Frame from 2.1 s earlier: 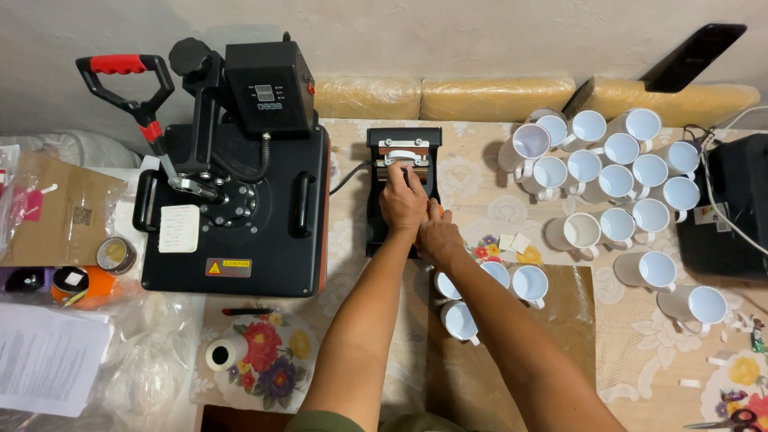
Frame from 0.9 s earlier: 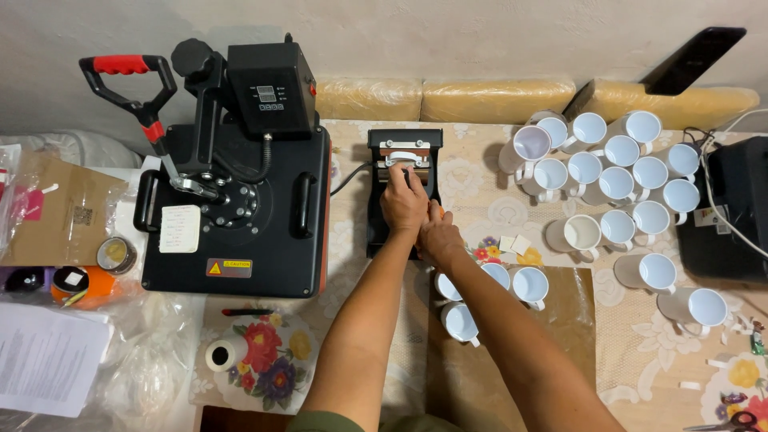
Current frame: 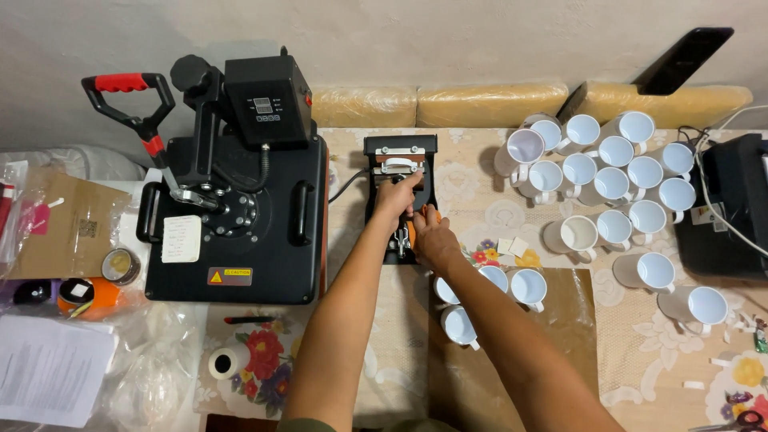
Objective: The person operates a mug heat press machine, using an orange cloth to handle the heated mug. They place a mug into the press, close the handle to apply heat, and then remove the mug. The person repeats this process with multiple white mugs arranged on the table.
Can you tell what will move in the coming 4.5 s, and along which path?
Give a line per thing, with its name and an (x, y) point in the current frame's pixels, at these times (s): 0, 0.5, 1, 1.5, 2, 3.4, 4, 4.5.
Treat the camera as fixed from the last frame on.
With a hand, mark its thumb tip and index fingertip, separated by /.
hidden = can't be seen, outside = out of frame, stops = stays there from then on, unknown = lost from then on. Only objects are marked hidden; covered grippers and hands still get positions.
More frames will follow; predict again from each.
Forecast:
orange cloth: (416, 230) (424, 243) (424, 242) (433, 237) (433, 237) (433, 237) (433, 237) (426, 229)
small cream paper pieces: (511, 247) (511, 247) (511, 247) (507, 246) hidden (761, 237) outside hidden
left hand: (418, 174)/(414, 194) (413, 179)/(411, 189) (409, 178)/(406, 187) (410, 178)/(409, 189) (410, 179)/(412, 192) (405, 176)/(394, 188) (403, 176)/(397, 191) (403, 177)/(403, 191)
right hand: (412, 259)/(416, 216) (421, 261)/(425, 208) (420, 244)/(419, 214) (502, 259)/(507, 239) (502, 255)/(510, 233) (762, 228)/outside (726, 239)/(744, 230) (415, 266)/(413, 231)

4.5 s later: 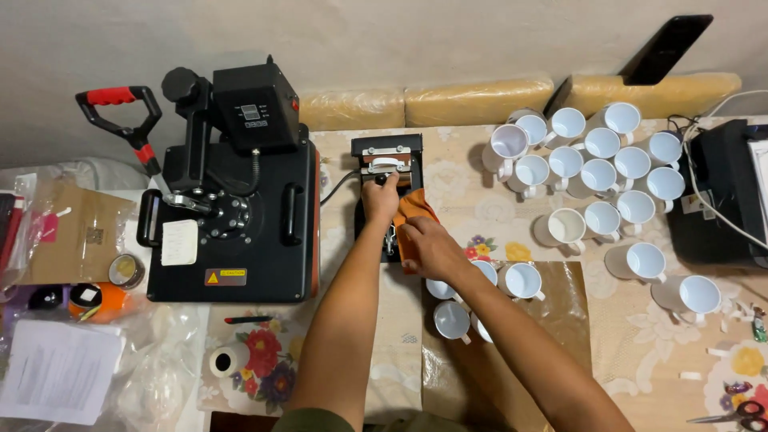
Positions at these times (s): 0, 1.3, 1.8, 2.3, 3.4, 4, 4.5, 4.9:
orange cloth: (414, 226) (413, 231) (411, 239) (419, 229) (410, 239) (410, 237) (403, 236) (402, 239)
right hand: (404, 263)/(401, 228) (411, 248)/(405, 214) (412, 225)/(417, 206) (427, 209)/(437, 197) (409, 210)/(410, 192) (411, 251)/(405, 211) (405, 259)/(405, 213) (409, 254)/(402, 216)

